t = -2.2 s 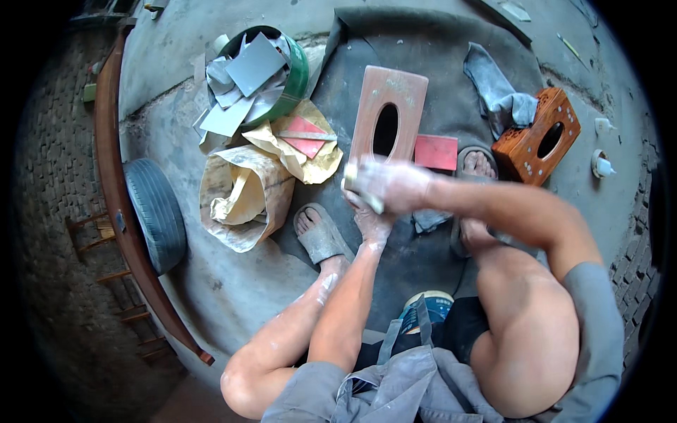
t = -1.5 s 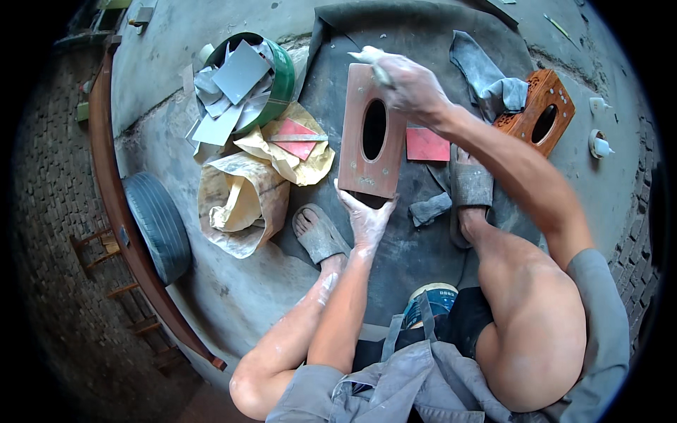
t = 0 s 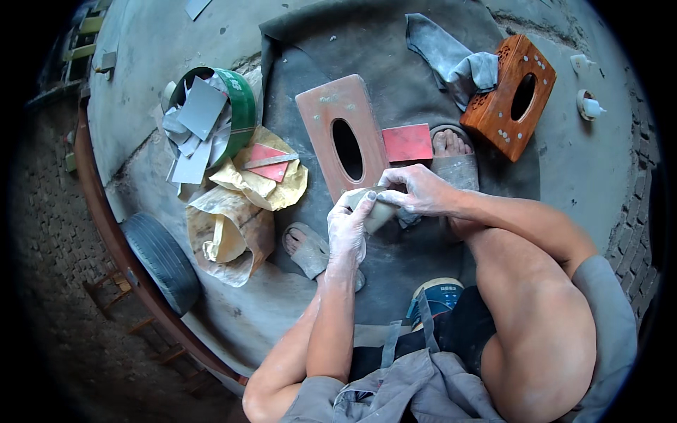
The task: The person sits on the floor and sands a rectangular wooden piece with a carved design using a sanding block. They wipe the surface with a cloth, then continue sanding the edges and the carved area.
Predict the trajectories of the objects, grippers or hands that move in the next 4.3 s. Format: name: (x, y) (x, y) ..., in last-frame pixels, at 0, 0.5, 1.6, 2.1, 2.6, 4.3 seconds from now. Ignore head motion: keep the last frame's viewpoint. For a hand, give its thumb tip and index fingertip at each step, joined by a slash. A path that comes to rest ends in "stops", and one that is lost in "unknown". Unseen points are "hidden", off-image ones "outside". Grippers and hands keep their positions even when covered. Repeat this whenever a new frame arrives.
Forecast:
folded white sandpaper: (373, 209) (361, 205) (359, 204) (361, 181) (364, 176) hidden
left hand: (371, 195)/(366, 185) (356, 176)/(355, 175) (359, 173)/(356, 170) (352, 144)/(353, 143) (352, 142)/(352, 142) (351, 180)/(348, 177)
right hand: (383, 196)/(385, 190) (385, 162)/(385, 158) (380, 157)/(386, 145) stops

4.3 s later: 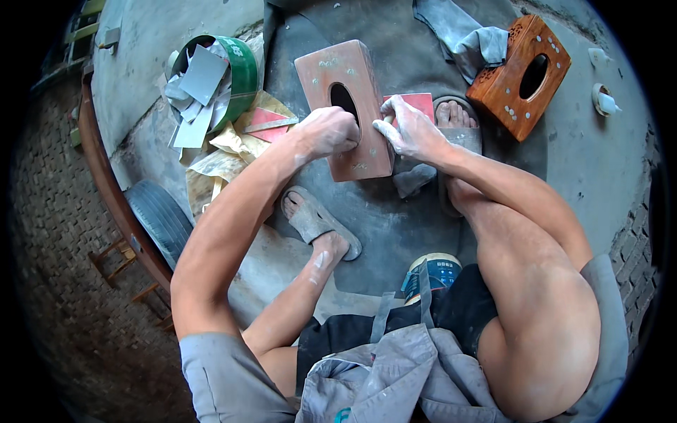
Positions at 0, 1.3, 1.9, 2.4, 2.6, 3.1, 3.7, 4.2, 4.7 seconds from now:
pale sanded wooden tissue box: (345, 110) (345, 115) (356, 109) stops
folded white sandpaper: hidden (394, 202) (370, 145) (367, 135) (368, 137) (366, 131) (366, 132) (365, 134) (360, 128)
left hand: (351, 146)/(348, 142) (367, 169)/(365, 168) (330, 137)/(327, 131) stops
right hand: (377, 125)/(387, 113) (382, 188)/(380, 178) (368, 142)/(369, 140) (364, 136)/(363, 135) (368, 135)/(368, 134) (362, 135)/(363, 129) (361, 133)/(363, 129) (362, 135)/(363, 130) (355, 130)/(354, 123)

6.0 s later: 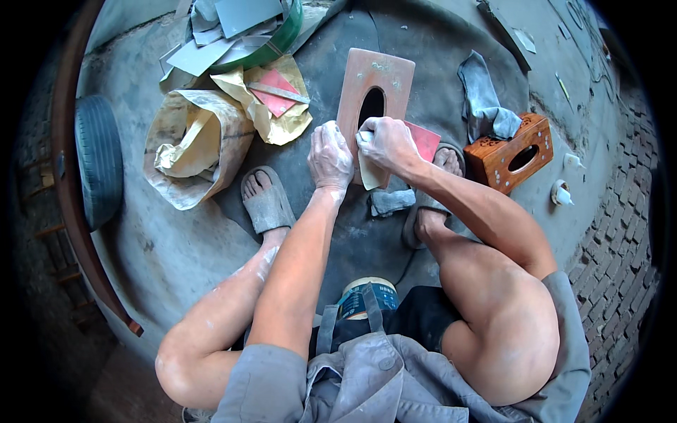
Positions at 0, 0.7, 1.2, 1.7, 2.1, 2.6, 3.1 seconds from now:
folded white sandpaper: (368, 165) (364, 138) (367, 119) (364, 125) (362, 143) (361, 153) (420, 126)
right hand: (362, 130)/(364, 130) (366, 108)/(368, 108) (371, 91)/(371, 95) (368, 95)/(368, 101) (362, 109)/(364, 114) (362, 123)/(361, 126) (432, 112)/(430, 101)

